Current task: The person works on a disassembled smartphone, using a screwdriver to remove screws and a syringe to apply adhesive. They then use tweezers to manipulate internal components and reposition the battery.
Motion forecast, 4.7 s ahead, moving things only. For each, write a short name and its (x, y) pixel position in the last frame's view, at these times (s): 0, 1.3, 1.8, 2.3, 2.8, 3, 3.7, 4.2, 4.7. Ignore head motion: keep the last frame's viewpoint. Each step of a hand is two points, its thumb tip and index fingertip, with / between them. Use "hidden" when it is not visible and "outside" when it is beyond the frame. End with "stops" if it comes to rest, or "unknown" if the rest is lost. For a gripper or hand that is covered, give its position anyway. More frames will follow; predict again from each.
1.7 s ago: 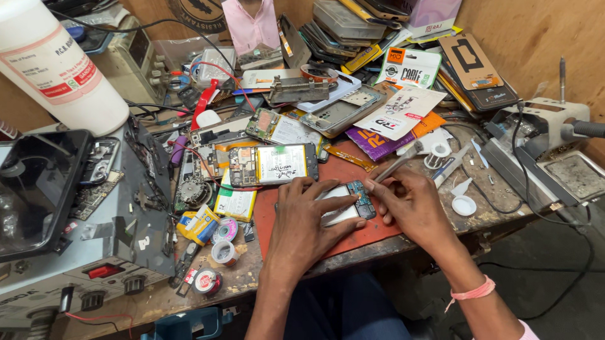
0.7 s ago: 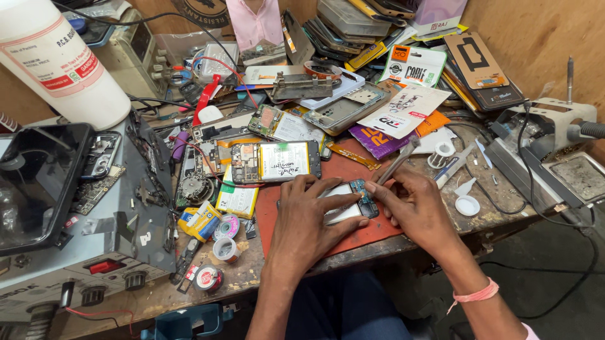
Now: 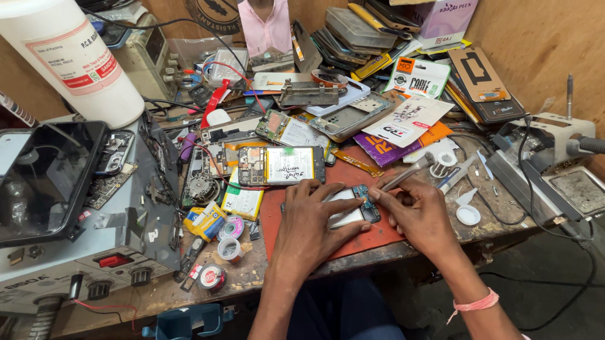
right hand: (373, 195)/(375, 193) (375, 192)/(381, 195) (374, 191)/(381, 191) (372, 194)/(380, 193) (375, 190)/(388, 196) (374, 188)/(389, 193) (372, 193)/(377, 189) (373, 195)/(377, 197) (373, 195)/(377, 197)

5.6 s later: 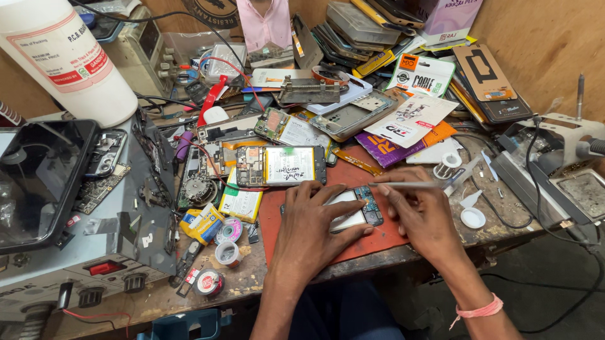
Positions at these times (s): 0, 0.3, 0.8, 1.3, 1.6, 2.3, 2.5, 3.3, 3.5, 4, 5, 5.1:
metal tweezers: (410, 185) (412, 171) (404, 181) (404, 177) (403, 176) (402, 174) (407, 179) (407, 177) (405, 177) (402, 174) (409, 180) (407, 177)
right hand: (382, 187)/(377, 182) (381, 190)/(381, 185) (375, 193)/(378, 194) (375, 194)/(378, 198) (376, 192)/(379, 200) (375, 193)/(381, 207) (378, 192)/(379, 202) stops

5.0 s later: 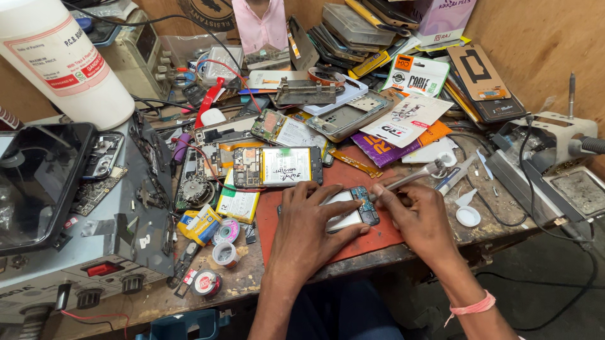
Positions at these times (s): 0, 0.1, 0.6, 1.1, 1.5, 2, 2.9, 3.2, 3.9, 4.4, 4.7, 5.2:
metal tweezers: (406, 179) (405, 176) (406, 178) (407, 178) (391, 166) stops
left hand: (365, 232)/(358, 204) (366, 232)/(358, 204) (366, 232)/(359, 204) (367, 231)/(359, 205) (368, 232)/(358, 207) (367, 232)/(359, 205) (366, 232)/(357, 205) (366, 232)/(357, 205) (366, 233)/(339, 176) stops
right hand: (377, 192)/(376, 198) (377, 192)/(376, 200) (377, 194)/(378, 201) (380, 190)/(379, 190) (366, 179)/(367, 179) (364, 179)/(365, 175) (361, 179)/(363, 177) (362, 180)/(364, 182) (363, 181)/(368, 184) stops

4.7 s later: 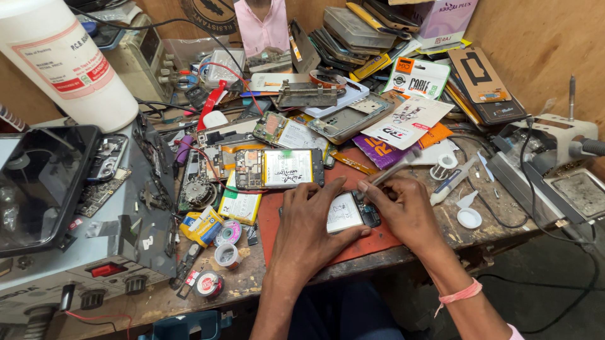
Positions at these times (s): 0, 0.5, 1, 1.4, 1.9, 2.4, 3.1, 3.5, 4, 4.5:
metal tweezers: (390, 170) (389, 171) (389, 170) (390, 171) (388, 171) (389, 172) (391, 171) (392, 173) (424, 164) (374, 174)
left hand: (365, 234)/(340, 180) (365, 233)/(339, 180) (365, 233)/(340, 180) (364, 234)/(340, 180) (363, 235)/(341, 184) (364, 235)/(342, 185) (364, 235)/(340, 184) (366, 235)/(341, 184) (366, 234)/(342, 183) (364, 239)/(353, 189)
right hand: (363, 186)/(366, 189) (363, 187)/(365, 189) (362, 187)/(363, 188) (362, 186)/(364, 187) (361, 187)/(363, 187) (362, 187)/(364, 186) (362, 189)/(362, 192) (362, 190)/(363, 195) (394, 165)/(387, 180) (375, 181)/(382, 176)

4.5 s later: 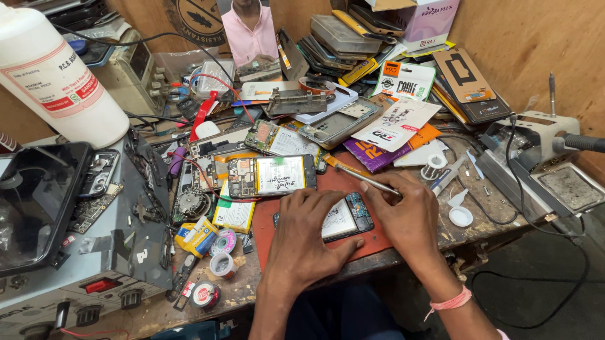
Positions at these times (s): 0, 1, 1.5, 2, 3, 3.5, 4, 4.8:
metal tweezers: (364, 178) (369, 164) (395, 175) (398, 186) (397, 188) (395, 184) stops
left hand: (357, 243)/(343, 194) (351, 236)/(343, 196) stops
right hand: (365, 185)/(372, 180) (382, 175)/(379, 158) (386, 171)/(380, 186) (375, 201)/(379, 212) (374, 204)/(375, 209) (374, 200)/(377, 215) (372, 200)/(378, 212) (372, 201)/(374, 207)

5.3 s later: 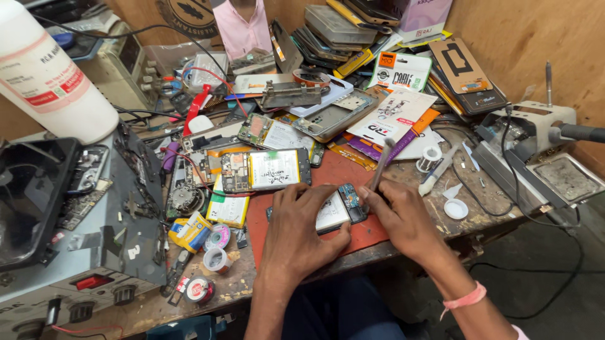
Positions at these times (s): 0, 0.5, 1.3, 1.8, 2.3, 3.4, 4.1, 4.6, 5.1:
metal tweezers: (379, 171) (385, 176) (401, 173) (397, 175) (375, 200) (324, 197) (313, 198) (336, 170) (356, 168)
left hand: (344, 226)/(334, 188) (343, 228)/(334, 189) (262, 206)/(260, 191) (299, 243)/(276, 191) (298, 244)/(277, 191) (289, 242)/(273, 188) (289, 242)/(261, 183) (292, 243)/(267, 184) (296, 243)/(273, 185)
right hand: (364, 192)/(367, 201) (366, 194)/(369, 205) (374, 187)/(372, 192) (376, 191)/(367, 188) (349, 217)/(348, 209) (301, 220)/(304, 214) (288, 211)/(288, 202) (313, 190)/(317, 196) (360, 179)/(365, 163)

